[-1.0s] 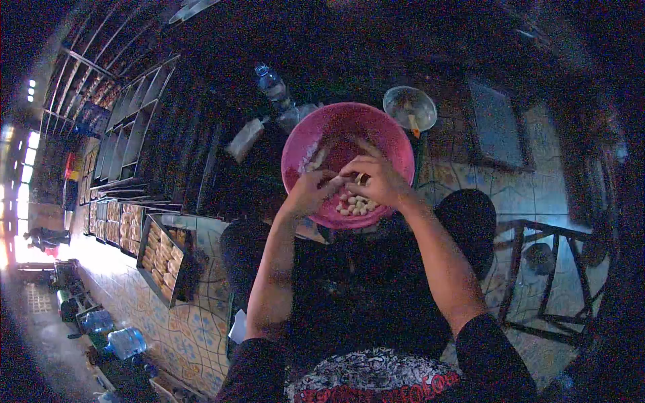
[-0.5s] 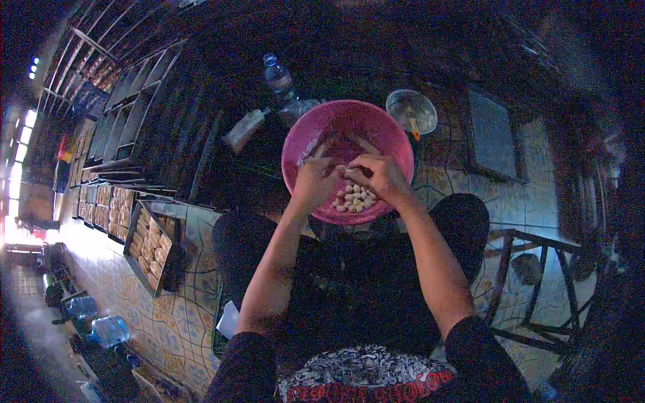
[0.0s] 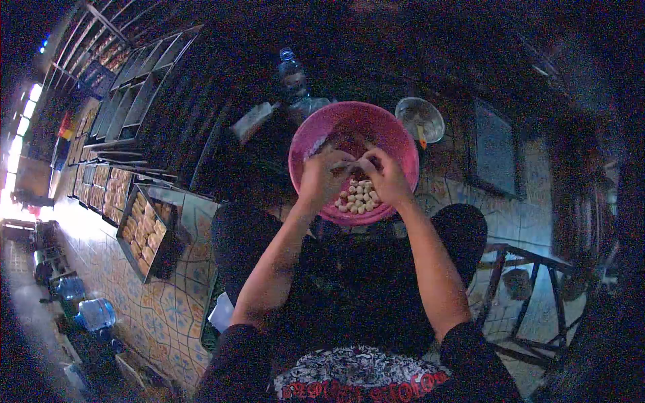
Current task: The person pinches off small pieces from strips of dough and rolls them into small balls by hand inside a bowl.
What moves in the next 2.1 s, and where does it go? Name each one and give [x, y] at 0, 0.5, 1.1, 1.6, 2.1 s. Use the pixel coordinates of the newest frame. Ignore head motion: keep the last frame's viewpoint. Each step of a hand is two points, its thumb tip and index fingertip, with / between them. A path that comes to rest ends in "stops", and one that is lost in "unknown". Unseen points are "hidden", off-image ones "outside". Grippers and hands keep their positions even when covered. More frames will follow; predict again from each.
small piece of dough: [356, 163] [335, 162] [364, 164] [349, 164] [351, 164]
left hand: [349, 167]/[348, 157] [336, 159]/[334, 152] [355, 168]/[352, 158] [347, 159]/[345, 153] [351, 162]/[346, 160]
right hand: [359, 161]/[363, 158] [397, 144]/[389, 144] [368, 162]/[369, 158] [354, 170]/[353, 153] [357, 169]/[359, 156]

